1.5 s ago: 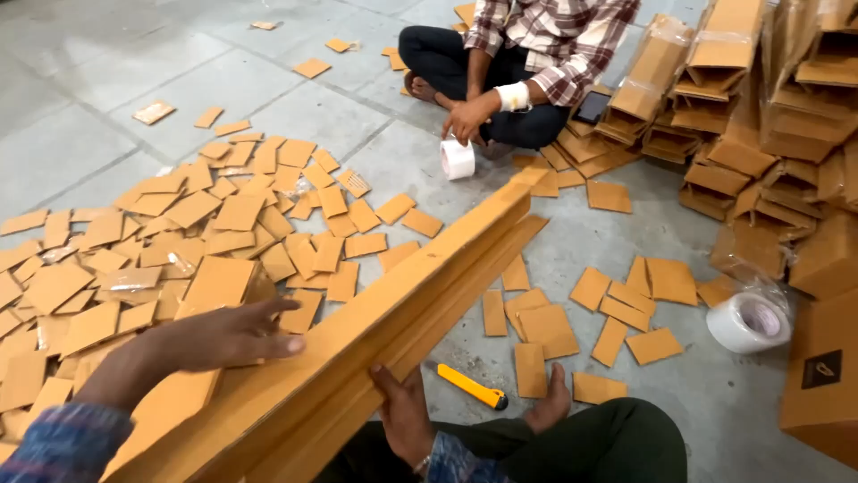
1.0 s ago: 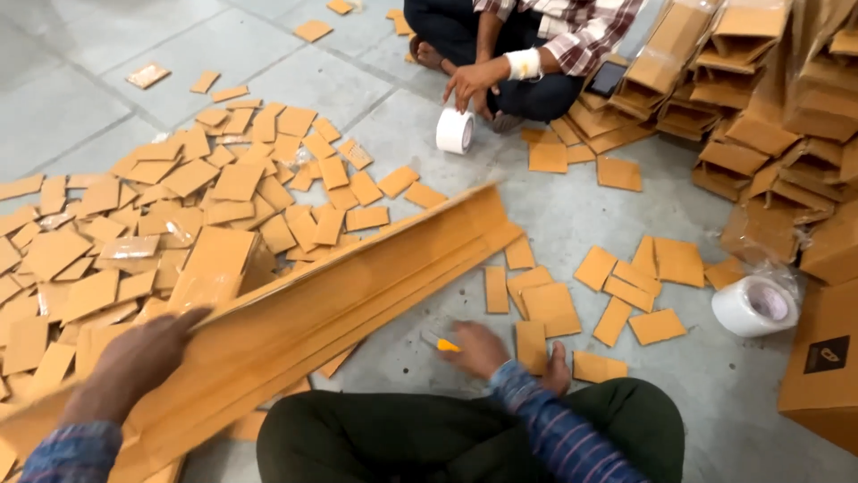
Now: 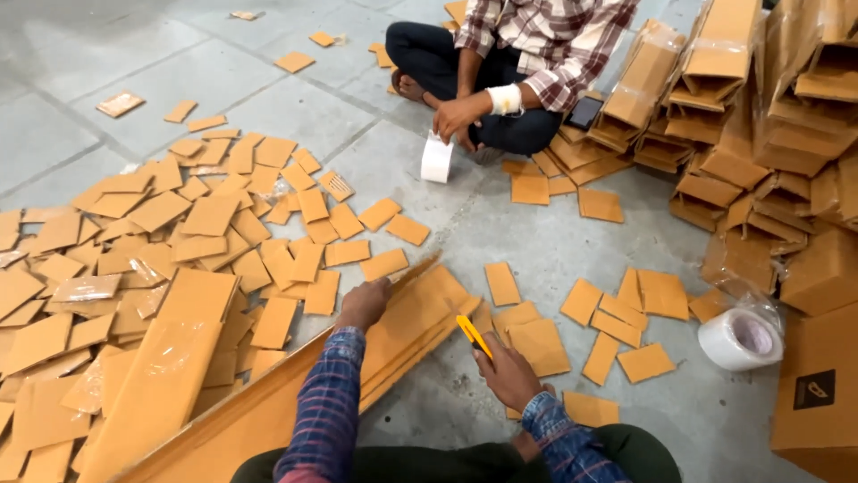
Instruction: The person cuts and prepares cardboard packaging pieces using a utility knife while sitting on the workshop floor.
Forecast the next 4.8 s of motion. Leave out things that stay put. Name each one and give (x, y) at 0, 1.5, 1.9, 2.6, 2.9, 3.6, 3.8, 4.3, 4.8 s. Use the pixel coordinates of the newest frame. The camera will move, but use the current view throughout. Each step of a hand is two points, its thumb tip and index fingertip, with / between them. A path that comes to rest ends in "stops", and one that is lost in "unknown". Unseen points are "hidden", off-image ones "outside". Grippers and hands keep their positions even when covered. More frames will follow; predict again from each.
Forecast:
long folded cardboard channel: (268, 409) (254, 429) (256, 428) (250, 429) (246, 428) (242, 436) (240, 434) (245, 426) (246, 419)
yellow utility knife: (476, 338) (432, 322) (432, 326) (453, 320) (476, 350) (464, 383) (462, 378) (457, 370) (456, 372)
left hand: (389, 290)/(383, 285) (419, 314)/(409, 316) (412, 317)/(407, 319) (408, 316)/(403, 310) (445, 375)/(429, 349) (433, 380)/(432, 370) (430, 375)/(429, 368) (433, 368)/(428, 369) (436, 365)/(428, 365)
right hand: (475, 351)/(478, 348) (435, 338)/(441, 328) (434, 342)/(441, 330) (453, 337)/(460, 326) (479, 366)/(486, 349) (470, 403)/(477, 392) (467, 398)/(477, 394) (461, 389)/(472, 384) (459, 389)/(467, 383)

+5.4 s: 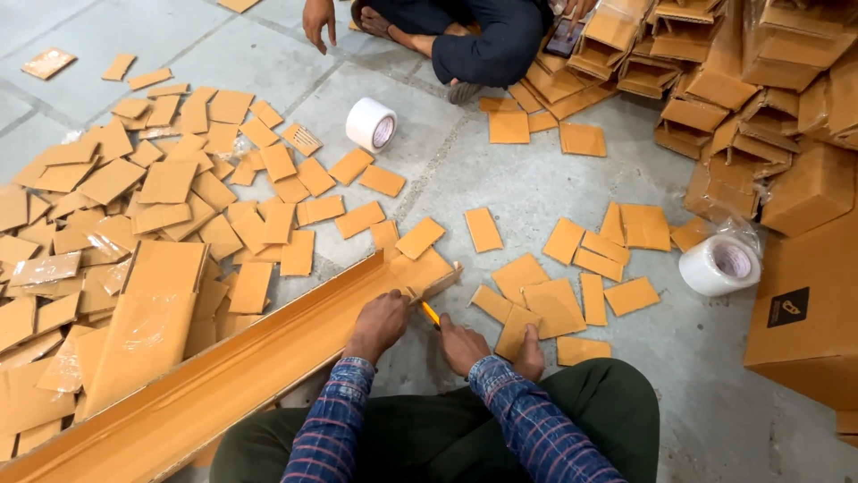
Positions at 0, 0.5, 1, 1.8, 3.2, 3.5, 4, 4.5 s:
long folded cardboard channel: (225, 380) (222, 380) (220, 382) (216, 401) (212, 409) (210, 415) (210, 409) (212, 406)
yellow utility knife: (433, 315) (430, 316) (442, 290) (419, 277) (406, 272) (406, 276) (421, 295) (440, 312)
small taped cardboard piece: (438, 282) (438, 282) (449, 307) (481, 264) stops
left hand: (412, 307)/(403, 309) (411, 304)/(402, 306) (385, 319)/(384, 306) (399, 308)/(387, 283) stops
right hand: (439, 335)/(445, 327) (440, 332)/(444, 326) (439, 312)/(440, 306) (427, 294)/(422, 266) (413, 281)/(401, 268) (416, 288)/(405, 272) (436, 317)/(423, 295) (457, 335)/(443, 311)

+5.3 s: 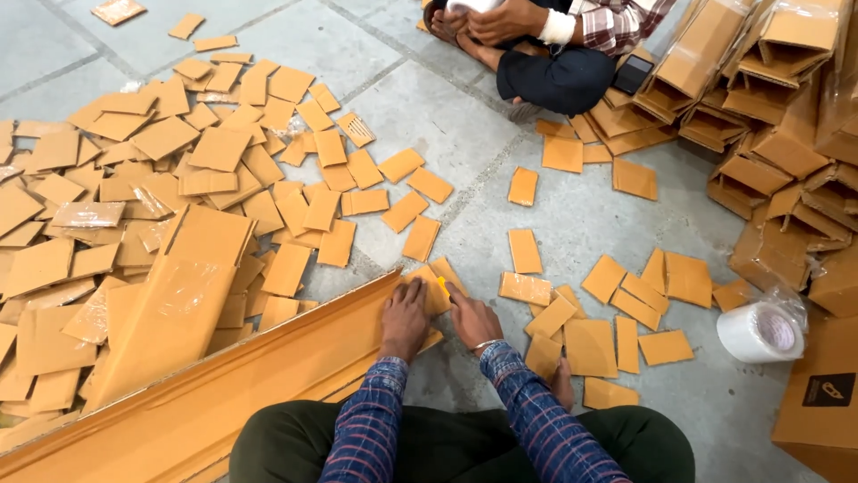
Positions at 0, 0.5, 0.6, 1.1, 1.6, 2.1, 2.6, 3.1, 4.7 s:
yellow utility knife: (445, 287) (439, 278) (441, 278) (464, 313) (477, 275) (451, 264) (485, 228) (645, 281) (529, 281)
small cardboard rectangle: hidden hidden hidden hidden (447, 280) (440, 272) (464, 241) (619, 228) (612, 223)
left hand: (432, 315)/(423, 281) (427, 316)/(422, 281) (426, 311)/(422, 280) (433, 314)/(422, 279) (433, 316)/(422, 281) (429, 314)/(422, 280) (431, 316)/(421, 280) (374, 290)/(368, 255) unknown
right hand: (454, 308)/(448, 281) (448, 296)/(441, 276) (450, 291)/(441, 273) (480, 330)/(463, 311) (471, 289)/(476, 285) (450, 273)/(456, 264) (479, 239)/(487, 232) (627, 275)/(640, 271) (520, 295)/(527, 286)

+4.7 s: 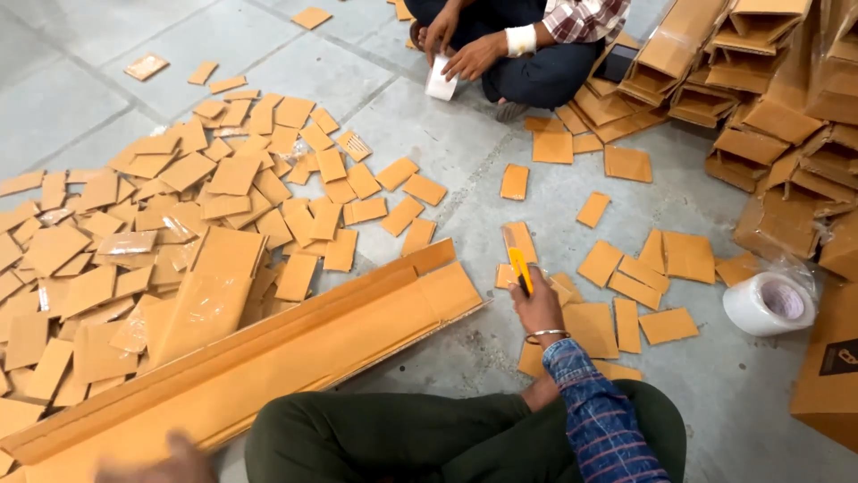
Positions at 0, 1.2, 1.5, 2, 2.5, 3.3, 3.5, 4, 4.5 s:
yellow utility knife: (520, 270) (441, 288) (441, 288) (435, 287) (435, 286) (437, 286) (444, 285) (478, 310) (464, 323)
right hand: (512, 283)/(520, 275) (447, 306)/(446, 281) (448, 307)/(446, 282) (442, 303)/(440, 281) (447, 302)/(443, 283) (449, 299)/(444, 285) (453, 301)/(450, 279) (482, 325)/(481, 302) (469, 340)/(469, 319)

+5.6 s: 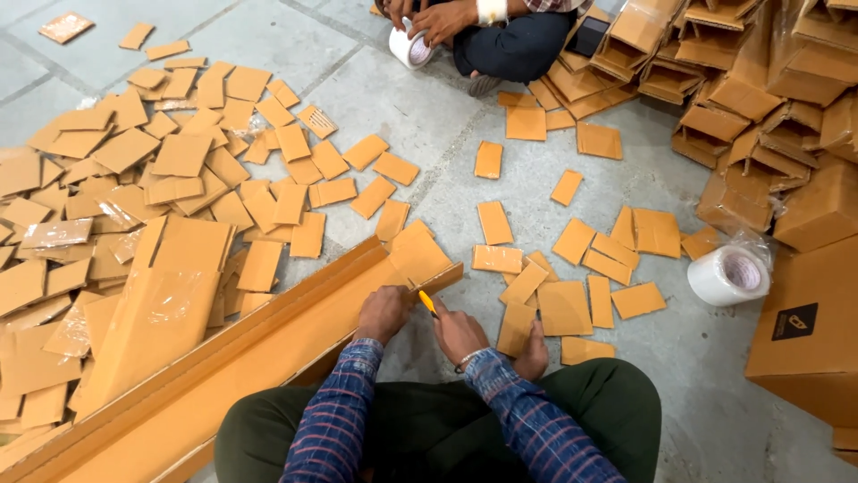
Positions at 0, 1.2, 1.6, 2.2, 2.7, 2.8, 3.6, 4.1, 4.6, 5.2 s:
yellow utility knife: (428, 303) (429, 308) (432, 305) (432, 264) (522, 250) (558, 241) (432, 263) (428, 261) (431, 265) (452, 298)
small cardboard rectangle: hidden (436, 269) (436, 269) (424, 279) (502, 256) (547, 233) (552, 214) stops
left hand: (411, 301)/(408, 299) (406, 295)/(401, 286) (401, 293)/(396, 284) (400, 295)/(396, 290) (402, 295)/(401, 294) (413, 295)/(406, 298) (411, 304)/(407, 267) stops
right hand: (435, 321)/(436, 301) (435, 327)/(435, 305) (438, 325)/(440, 309) (431, 281)/(438, 269) (512, 264)/(525, 266) (533, 249)/(554, 239) (441, 279)/(434, 257) (442, 280)/(429, 254) (447, 283)/(433, 263) (469, 315)/(456, 291)

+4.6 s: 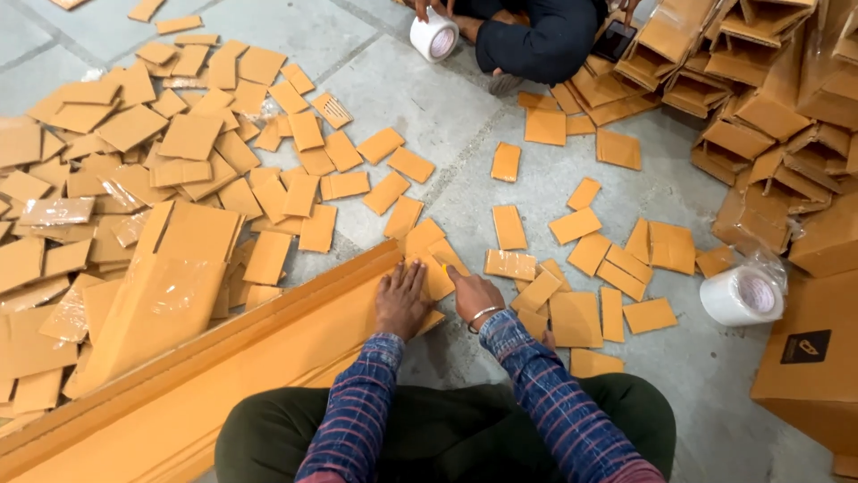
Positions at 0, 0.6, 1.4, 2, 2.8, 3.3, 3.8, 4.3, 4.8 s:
long folded cardboard channel: (235, 372) (234, 372) (234, 366) (233, 370) (235, 364) (238, 357) (226, 368) (220, 372) (223, 389)
yellow utility knife: (448, 270) (469, 304) (452, 270) (446, 270) (460, 288) (485, 273) (468, 255) (528, 250) (552, 264)
small cardboard rectangle: hidden hidden hidden hidden hidden (451, 264) (448, 263) (511, 238) (526, 282)
left hand: (435, 302)/(421, 263) (434, 303)/(423, 265) (434, 302)/(422, 264) (433, 302)/(422, 265) (433, 301)/(422, 263) (431, 302)/(422, 265) (428, 301)/(425, 266) (427, 299)/(422, 266) (255, 314)/(261, 302)
right hand: (463, 289)/(449, 267) (486, 323)/(472, 297) (462, 292)/(457, 265) (456, 288)/(448, 264) (477, 306)/(463, 288) (481, 290)/(489, 280) (456, 272)/(466, 268) (506, 259)/(518, 256) (530, 264)/(538, 262)

